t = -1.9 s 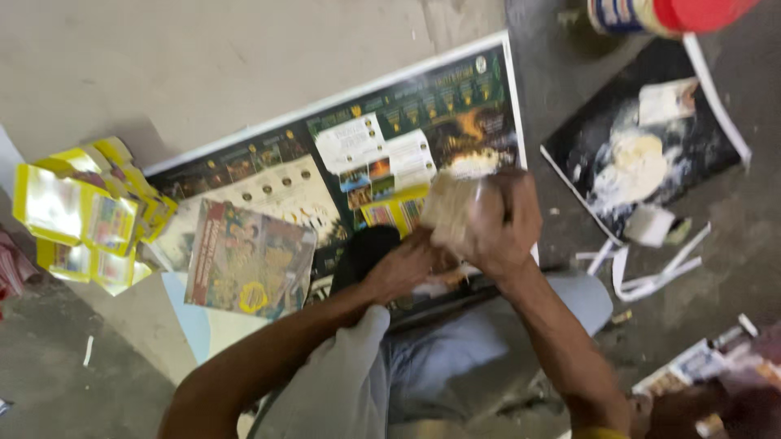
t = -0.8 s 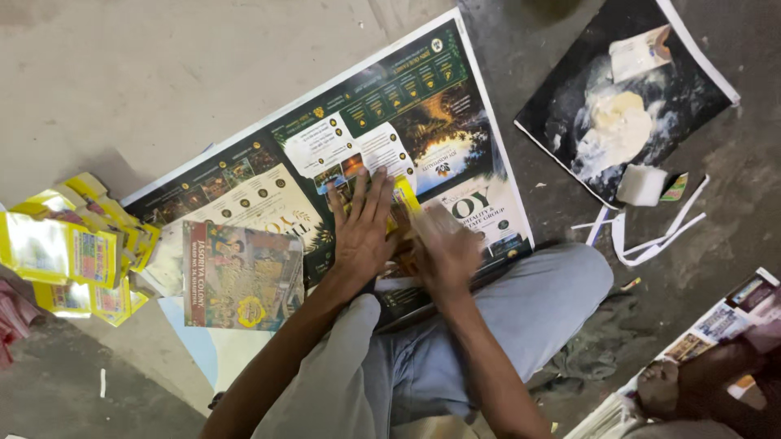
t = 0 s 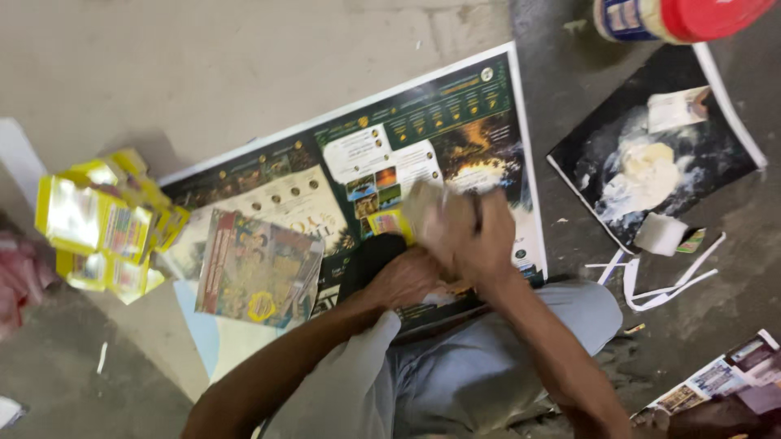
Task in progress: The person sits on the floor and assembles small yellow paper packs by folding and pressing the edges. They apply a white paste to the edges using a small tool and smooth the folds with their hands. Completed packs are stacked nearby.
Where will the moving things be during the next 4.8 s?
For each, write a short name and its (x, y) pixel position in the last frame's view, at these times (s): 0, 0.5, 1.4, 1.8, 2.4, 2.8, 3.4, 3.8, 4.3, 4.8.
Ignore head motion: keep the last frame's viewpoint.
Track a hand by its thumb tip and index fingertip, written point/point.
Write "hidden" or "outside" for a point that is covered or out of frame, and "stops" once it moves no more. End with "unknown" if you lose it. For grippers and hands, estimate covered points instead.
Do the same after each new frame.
brown wrapped brick: (439, 217) (397, 155) (476, 53) stops
stack of yellow paper wrappers with white backs: (390, 223) (407, 218) (421, 220) (414, 214) (386, 235) (395, 213) (407, 218) (394, 218) (405, 228) (389, 235)
left hand: (442, 274)/(444, 261) (455, 282)/(469, 245) (425, 222)/(407, 203) (399, 222)/(400, 195) (366, 244)/(379, 215) (388, 230)/(391, 207) (400, 233)/(397, 203) (394, 225)/(395, 200) (389, 222)/(396, 205) (385, 218)/(392, 197)
right hand: (429, 227)/(441, 210) (394, 181)/(347, 152) (428, 227)/(438, 212) (419, 241)/(448, 225) (398, 242)/(410, 207) (399, 222)/(403, 188) (450, 152)/(447, 171) (412, 231)/(407, 190) (407, 235)/(419, 211) (397, 226)/(410, 210)

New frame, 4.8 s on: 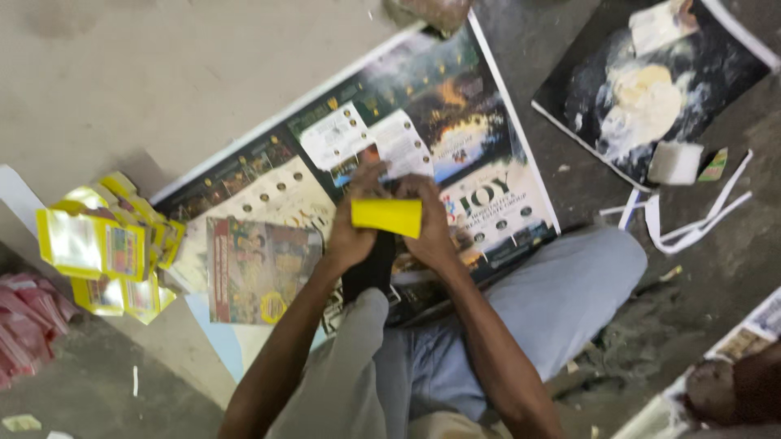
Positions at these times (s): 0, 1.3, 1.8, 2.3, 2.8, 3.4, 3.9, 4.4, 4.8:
stack of yellow paper wrappers with white backs: (387, 217) (415, 184) (411, 199) (400, 192) (403, 188) (406, 185) (400, 179) (410, 178) (414, 176)
left hand: (381, 202)/(383, 179) (383, 203)/(379, 163) (396, 204)/(381, 174) (392, 192)/(379, 164) (392, 198)/(378, 158) (396, 201)/(380, 155) (362, 203)/(329, 164) (404, 221)/(430, 185) (395, 216)/(430, 183)
right hand: (392, 206)/(402, 188) (451, 189)/(446, 163) (431, 190)/(434, 164) (425, 178)/(434, 162) (424, 178)/(426, 170) (424, 216)/(424, 173) (417, 223)/(421, 176) (398, 274)/(393, 256) (379, 267)/(390, 244)

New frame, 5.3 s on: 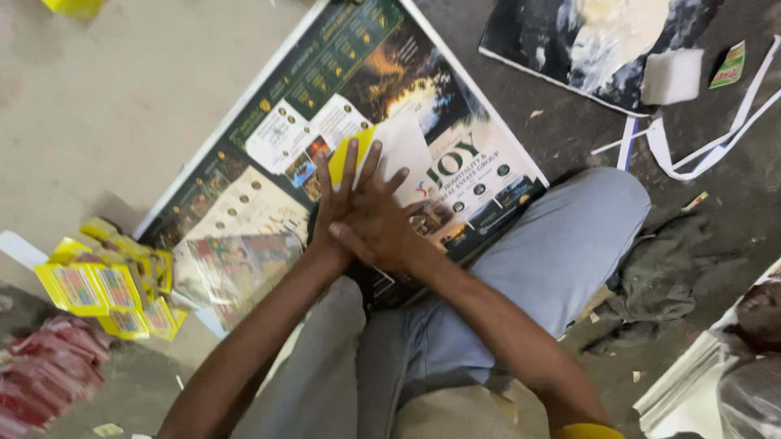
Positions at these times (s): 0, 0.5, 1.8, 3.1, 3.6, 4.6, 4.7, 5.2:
stack of yellow paper wrappers with white backs: (382, 156) (382, 152) (388, 157) (381, 158) (386, 166) (384, 165) (386, 165) (391, 172)
left hand: (395, 207)/(405, 166) (392, 211)/(403, 171) (369, 189)/(386, 132) (391, 209)/(381, 138) (383, 216)/(369, 143) (383, 226)/(370, 151) (384, 214)/(370, 149) (392, 192)/(389, 143)
right hand: (334, 220)/(343, 220) (337, 223)/(344, 221) (372, 211)/(372, 199) (385, 170)/(387, 157) (330, 251)/(332, 236) (331, 257)/(333, 247) (339, 261)/(342, 254) (411, 119)/(413, 117)

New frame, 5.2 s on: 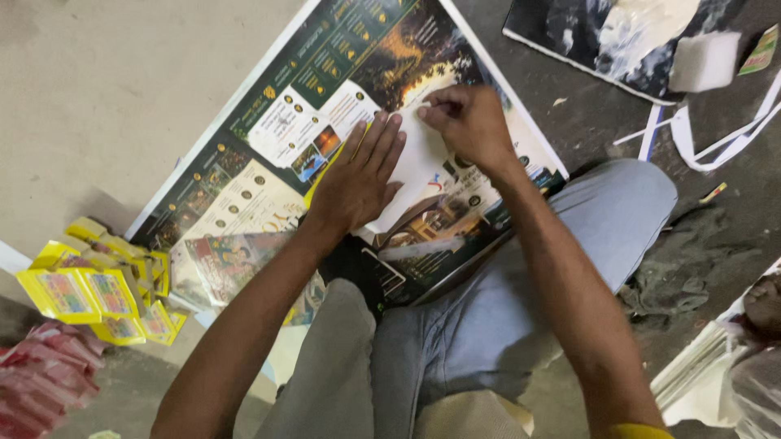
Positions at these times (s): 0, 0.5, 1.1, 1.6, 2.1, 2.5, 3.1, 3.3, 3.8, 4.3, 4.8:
stack of yellow paper wrappers with white backs: (400, 165) (399, 171) (420, 136) (425, 125) (429, 123) (432, 120) (431, 115) (433, 121) (415, 126) (420, 127) (422, 131)
white foam sponge block: (704, 62) (704, 62) (704, 62) (704, 62) (704, 62) (704, 62) (704, 62) (704, 62) (731, 56) (606, 104) (643, 65)
left hand: (402, 185)/(398, 133) (400, 186)/(398, 134) (429, 157)/(418, 102) (432, 147)/(423, 91) (432, 146)/(423, 90) (434, 144)/(425, 87) (438, 146)/(428, 88) (437, 151)/(426, 90) (426, 154)/(412, 96) (428, 155)/(415, 96) (410, 130)/(416, 85)
right hand: (422, 108)/(424, 105) (420, 119)/(412, 117) (459, 112)/(467, 115) (461, 102)/(470, 107) (463, 97)/(474, 104) (468, 107)/(471, 114) (414, 211)/(423, 208) (455, 179)/(460, 173) (727, 25)/outside (625, 87)/(608, 76) (627, 65)/(664, 28)

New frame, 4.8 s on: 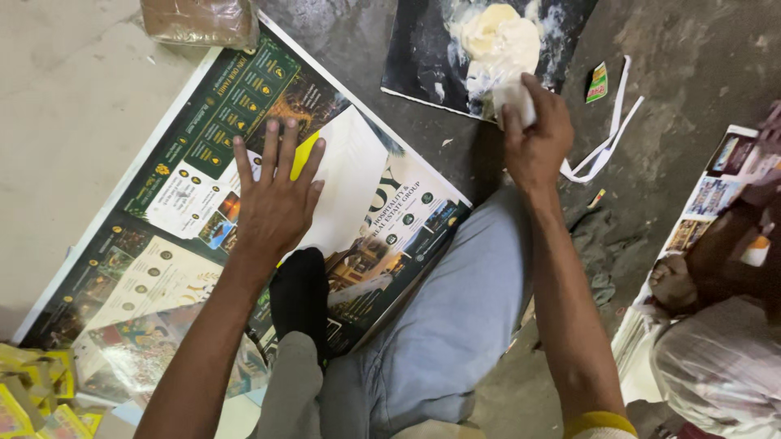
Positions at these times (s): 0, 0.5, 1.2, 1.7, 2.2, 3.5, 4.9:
white foam sponge block: (514, 104) (412, 180) (393, 128) (385, 180) (378, 204) (369, 209) (375, 217)
right hand: (502, 104)/(523, 72) (414, 199)/(424, 163) (392, 165)/(401, 135) (383, 213)/(381, 185) (372, 234)/(374, 199) (364, 228)/(360, 197) (389, 245)/(383, 213)

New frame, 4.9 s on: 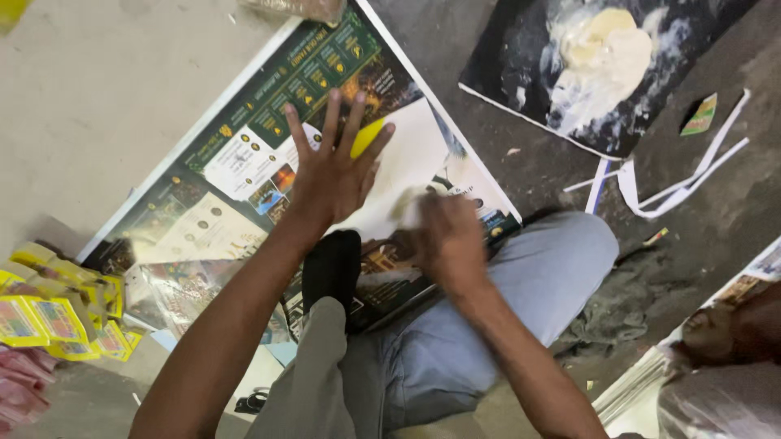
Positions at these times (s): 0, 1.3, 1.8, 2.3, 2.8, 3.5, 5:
white foam sponge block: (417, 207) (401, 225) (406, 165) (428, 146) (394, 225) (402, 235) (665, 109)
right hand: (425, 238)/(427, 206) (394, 235)/(398, 203) (406, 211)/(413, 189) (426, 151)/(424, 121) (402, 241)/(401, 215) (394, 250)/(398, 216) (562, 149)/(567, 87)

